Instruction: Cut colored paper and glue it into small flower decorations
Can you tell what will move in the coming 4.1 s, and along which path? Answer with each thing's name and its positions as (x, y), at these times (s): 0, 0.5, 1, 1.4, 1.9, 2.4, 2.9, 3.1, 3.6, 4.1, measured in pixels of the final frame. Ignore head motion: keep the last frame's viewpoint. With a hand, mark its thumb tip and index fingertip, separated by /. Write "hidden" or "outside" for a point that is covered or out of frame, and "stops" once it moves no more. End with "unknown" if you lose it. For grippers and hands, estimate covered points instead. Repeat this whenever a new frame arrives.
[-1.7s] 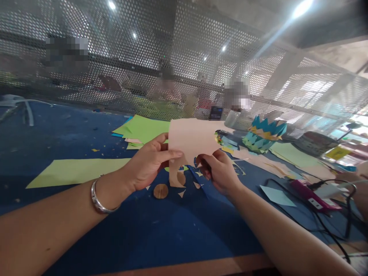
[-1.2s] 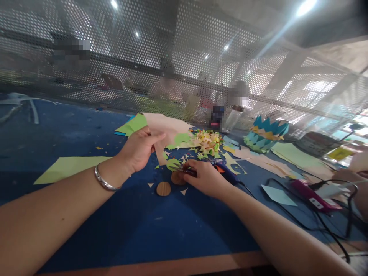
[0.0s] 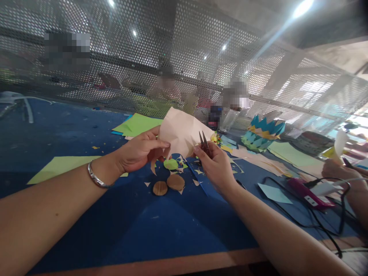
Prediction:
pale pink paper sheet: (183, 133) (176, 137) (171, 134) (170, 126) (173, 128) (174, 127) (179, 129) (180, 128) (179, 130) (164, 127)
small thread snips: (205, 146) (210, 144) (201, 149) (171, 181) (165, 187) (187, 162) (197, 156) (197, 156) (195, 154) (194, 157)
small brown cardboard disc: (160, 188) (160, 188) (160, 188) (159, 189) (159, 190) (175, 161) (182, 150) (181, 151) (181, 151) (171, 142)
left hand: (172, 145)/(176, 138) (165, 140)/(178, 138) (180, 145)/(177, 146) (167, 134)/(164, 136) (165, 134)/(163, 134) (168, 135)/(167, 137) (179, 145)/(183, 145) (181, 142)/(184, 146) (181, 147)/(183, 149) (178, 143)/(175, 144)
right hand: (194, 148)/(195, 152) (195, 149)/(198, 150) (190, 154)/(191, 154) (163, 190)/(166, 180) (159, 199)/(160, 187) (174, 168)/(179, 158) (183, 156)/(187, 148) (184, 156)/(188, 148) (185, 157)/(187, 149) (183, 156)/(188, 155)

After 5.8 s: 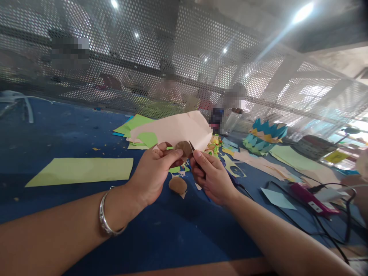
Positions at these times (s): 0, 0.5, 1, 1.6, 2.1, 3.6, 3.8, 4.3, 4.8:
pale pink paper sheet: (179, 130) (184, 127) (187, 126) (190, 128) (190, 132) (191, 132) (192, 133) (192, 135) (194, 136)
small brown cardboard disc: (183, 150) (184, 149) (184, 150) (183, 151) (181, 152) (179, 156) stops
left hand: (189, 149)/(187, 148) (189, 149)/(187, 149) (189, 150)/(187, 149) (188, 151)/(184, 152) (185, 152)/(180, 153) (182, 155)/(177, 132) (184, 157)/(178, 135) (182, 155)/(178, 145) (180, 158)/(181, 139)

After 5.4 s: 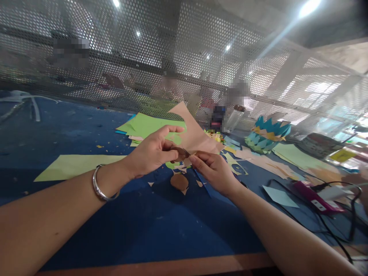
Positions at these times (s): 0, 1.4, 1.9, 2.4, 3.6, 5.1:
pale pink paper sheet: (195, 133) (193, 137) (215, 146) stops
small thread snips: (191, 156) (193, 153) (198, 151) (197, 156) stops
left hand: (182, 155)/(184, 132) (182, 158)/(180, 128) (190, 160)/(187, 145) (188, 148)/(185, 149) (195, 150)/(188, 152) (193, 152)/(181, 140)
right hand: (190, 157)/(197, 171) (188, 152)/(192, 163) (186, 158)/(189, 161) (196, 148)/(194, 160) (193, 155)/(196, 166) (196, 154)/(202, 168)

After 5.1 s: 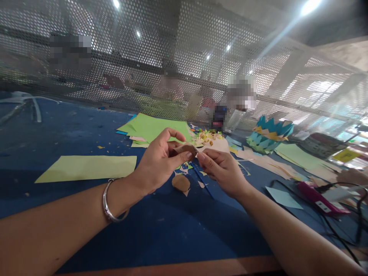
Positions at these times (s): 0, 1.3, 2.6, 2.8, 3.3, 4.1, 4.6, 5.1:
left hand: (196, 153)/(184, 141) (196, 159)/(191, 137) (194, 157)/(190, 131) (195, 157)/(188, 144) (194, 158)/(190, 155) stops

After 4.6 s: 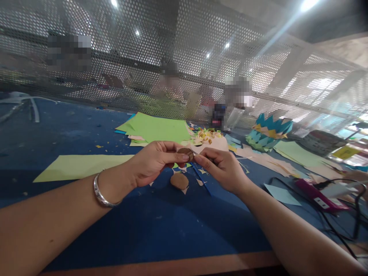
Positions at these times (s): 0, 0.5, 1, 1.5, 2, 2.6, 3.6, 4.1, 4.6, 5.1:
left hand: (193, 158)/(190, 155) (193, 157)/(189, 154) (193, 158)/(190, 156) (193, 159)/(190, 156) (192, 159)/(188, 158) (197, 167)/(188, 162) (194, 154)/(193, 158) stops
right hand: (196, 157)/(205, 169) (196, 157)/(205, 169) (195, 158)/(205, 170) (195, 157)/(203, 170) (194, 157)/(204, 171) (190, 160)/(195, 166) (193, 158)/(196, 167) (194, 158)/(198, 169) (195, 157)/(199, 170) (195, 158)/(201, 171)

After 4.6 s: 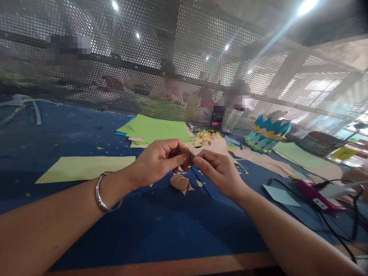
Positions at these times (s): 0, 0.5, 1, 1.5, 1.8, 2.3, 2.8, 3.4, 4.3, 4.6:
small thread snips: (194, 156) (195, 155) (195, 154) (194, 154) (193, 154) (197, 152) (201, 151) (197, 170) (194, 172) (193, 174)
small brown cardboard disc: (186, 158) (187, 157) (186, 156) (185, 157) (185, 157) (184, 158) (167, 179) hidden hidden (155, 167)
larger brown cardboard disc: (179, 182) (179, 182) (179, 182) (179, 182) (179, 182) (179, 182) (179, 182) (182, 182) (165, 175) (165, 175)
green paper circle: (175, 165) (175, 165) (175, 165) (175, 165) (175, 165) (175, 165) (175, 165) (175, 165) (176, 163) (170, 142)
left hand: (194, 156)/(191, 160) (193, 157)/(191, 160) (191, 157)/(191, 158) (191, 161)/(191, 163) (192, 161)/(193, 163) (190, 163)/(190, 161) (166, 185)/(171, 174) (174, 179)/(180, 169) (175, 164)/(171, 161) (174, 148)/(171, 138)
right hand: (194, 158)/(199, 171) (194, 159)/(201, 172) (195, 156)/(202, 170) (194, 159)/(199, 170) (194, 159)/(199, 171) (197, 155)/(203, 168) (197, 155)/(208, 164) (193, 173)/(202, 176) (191, 175)/(201, 176) (190, 175)/(201, 175)

